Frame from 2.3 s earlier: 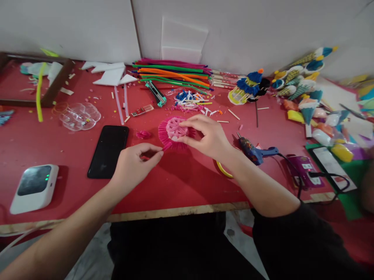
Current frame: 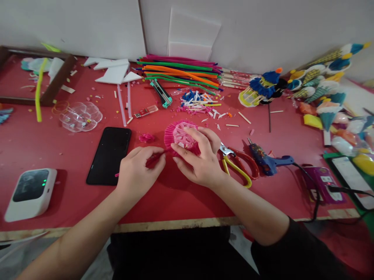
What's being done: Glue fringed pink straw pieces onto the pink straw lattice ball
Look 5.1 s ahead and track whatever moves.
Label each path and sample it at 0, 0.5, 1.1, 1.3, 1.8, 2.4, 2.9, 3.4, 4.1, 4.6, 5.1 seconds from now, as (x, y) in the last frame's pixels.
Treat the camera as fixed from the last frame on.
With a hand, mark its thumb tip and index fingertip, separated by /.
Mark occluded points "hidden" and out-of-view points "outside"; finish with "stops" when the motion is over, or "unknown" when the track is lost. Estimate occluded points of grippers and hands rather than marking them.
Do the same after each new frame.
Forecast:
pink straw lattice ball with fringe: (182, 136) (182, 136) (183, 136) (183, 135) (184, 135) (185, 134) (185, 134) (187, 135) (172, 114) stops
scissors with yellow and red handles: (229, 157) (229, 157) (229, 157) (229, 157) (229, 157) (229, 157) (229, 157) (229, 157) (229, 157) (228, 157) (214, 194)
left hand: (162, 156)/(163, 153) (162, 156)/(164, 154) (160, 157)/(161, 153) (160, 156)/(161, 153) (164, 154)/(166, 151) (165, 152)/(168, 151) (165, 152)/(167, 151) (163, 152)/(166, 152) (160, 151)/(162, 150) (165, 158)/(167, 159) (167, 160)/(167, 162)
right hand: (176, 157)/(172, 147) (176, 157)/(172, 146) (177, 157)/(172, 146) (176, 158)/(172, 146) (177, 158)/(173, 145) (178, 158)/(173, 145) (178, 158)/(173, 144) (199, 150)/(199, 145) (192, 149)/(189, 148) (240, 174)/(243, 175) (207, 211)/(225, 210)

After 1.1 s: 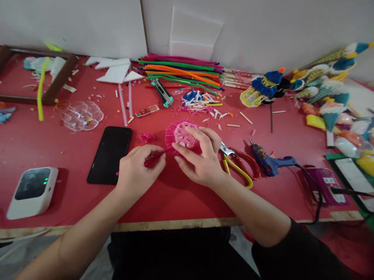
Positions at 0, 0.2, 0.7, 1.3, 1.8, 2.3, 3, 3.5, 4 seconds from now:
pink straw lattice ball with fringe: (183, 136) (184, 135) (185, 134) (186, 134) (185, 134) (188, 135) (172, 114) stops
scissors with yellow and red handles: (230, 157) (230, 157) (230, 157) (230, 157) (230, 157) (230, 157) (230, 157) (229, 157) (215, 194)
left hand: (161, 156)/(162, 153) (161, 155)/(162, 153) (164, 153)/(167, 151) (166, 152)/(168, 150) (165, 152)/(168, 150) (164, 151)/(166, 151) (160, 150)/(163, 149) (165, 157)/(168, 158) (168, 160)/(168, 161)
right hand: (178, 157)/(173, 146) (177, 158)/(173, 145) (178, 157)/(174, 144) (179, 158)/(174, 144) (179, 158)/(174, 144) (200, 150)/(200, 145) (193, 149)/(190, 148) (241, 175)/(244, 175) (207, 212)/(226, 210)

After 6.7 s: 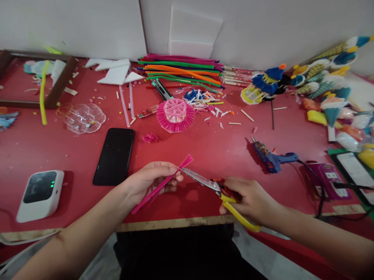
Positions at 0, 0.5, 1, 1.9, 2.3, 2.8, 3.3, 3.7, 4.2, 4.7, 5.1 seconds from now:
long folded pink straw strip: (160, 187) (160, 189) (159, 190) (152, 195) (150, 186) (150, 182) (150, 180) (153, 179) (167, 178) stops
scissors with yellow and red handles: (219, 190) (220, 191) (215, 188) (215, 188) (218, 177) (218, 172) stops
short pink straw piece: hidden hidden hidden (195, 150) (195, 150) (188, 149) (180, 149) (174, 149) (186, 154) (191, 147) (190, 149)
left hand: (182, 171)/(177, 178) (181, 173)/(176, 180) (178, 169)/(177, 172) (179, 170)/(174, 174) (168, 156)/(165, 157) (158, 152)/(158, 154) (157, 151)/(157, 154) (158, 151)/(161, 151) (179, 158)/(173, 161) (176, 156)/(172, 159) (177, 155)/(172, 159)
right hand: (212, 203)/(229, 200) (215, 206)/(227, 201) (212, 200)/(227, 203) (208, 201)/(233, 205) (225, 187)/(232, 177) (210, 142)/(206, 144) (172, 145)/(169, 146) (177, 155)/(170, 150) (186, 154)/(187, 145) (191, 149)/(192, 139) (191, 151)/(188, 144)

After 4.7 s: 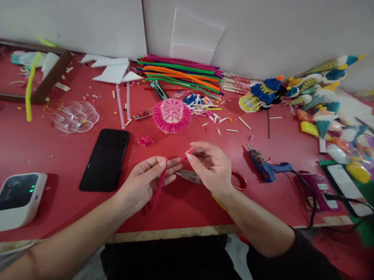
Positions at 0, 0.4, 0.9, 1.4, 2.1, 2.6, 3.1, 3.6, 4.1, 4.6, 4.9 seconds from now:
short pink straw piece: (188, 155) (187, 157) (181, 158) (176, 162) (186, 161) (181, 159) (177, 157) (180, 154) (184, 157) (184, 155) (181, 158)
left hand: (172, 163)/(167, 166) (172, 163)/(167, 166) (172, 163)/(167, 167) (176, 168)/(172, 171) (176, 167)/(170, 170) (170, 166)/(163, 169) (161, 160)/(157, 164) (162, 160)/(157, 166) (168, 166)/(164, 169) (171, 167)/(165, 170) (174, 171)/(167, 175)
right hand: (188, 157)/(190, 146) (187, 158)/(185, 151) (184, 161)/(179, 156) (180, 165)/(168, 160) (187, 158)/(179, 158) (183, 164)/(171, 164) (187, 159)/(177, 161) (187, 154)/(180, 156) (187, 156)/(181, 155) (187, 158)/(182, 159) (182, 162)/(176, 160)

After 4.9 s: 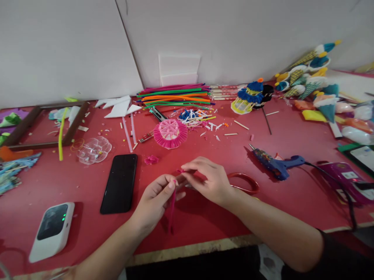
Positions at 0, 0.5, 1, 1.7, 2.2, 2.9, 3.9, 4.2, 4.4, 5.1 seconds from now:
long folded pink straw strip: (172, 206) (169, 212) (168, 205) (166, 200) (168, 201) (169, 203) (172, 208) (173, 209) (172, 209) (179, 213)
short pink straw piece: (182, 170) (182, 177) (188, 166) (183, 169) (184, 169) (188, 168) (178, 180) (180, 180) hidden hidden
left hand: (179, 184)/(174, 189) (181, 187)/(178, 193) (176, 178)/(171, 184) (167, 175)/(164, 183) (169, 177)/(166, 185) (173, 180)/(170, 187) (183, 183)/(177, 188) (186, 185)/(179, 190) (185, 185)/(181, 190) (185, 193)/(179, 192)
right hand: (186, 174)/(180, 173) (185, 181)/(171, 174) (189, 166)/(184, 161) (190, 167)/(183, 169) (188, 170)/(185, 171) (191, 168)/(183, 164) (176, 181)/(177, 181) (177, 183)/(177, 183) (178, 183)/(177, 184) (181, 194)/(172, 192)

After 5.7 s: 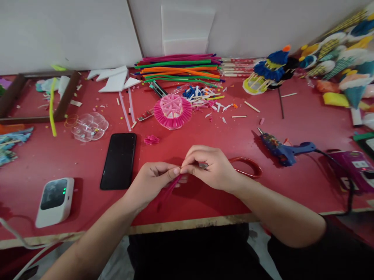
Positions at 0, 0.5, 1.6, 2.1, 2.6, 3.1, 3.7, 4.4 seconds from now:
long folded pink straw strip: (169, 191) (177, 200) (175, 158) (182, 168) (183, 177) (170, 130) (175, 132) (171, 131)
left hand: (185, 170)/(185, 175) (192, 181)/(187, 183) (181, 162)/(180, 161) (173, 163)/(179, 167) (188, 177)/(180, 176) (180, 163)/(176, 163) (181, 162)/(179, 163) (181, 165)/(178, 164)
right hand: (179, 166)/(182, 173) (178, 173)/(181, 176) (184, 163)/(180, 166) (193, 160)/(184, 167) (186, 171)/(184, 177) (184, 171)/(178, 170) (181, 170)/(173, 168) (180, 172)/(182, 150)

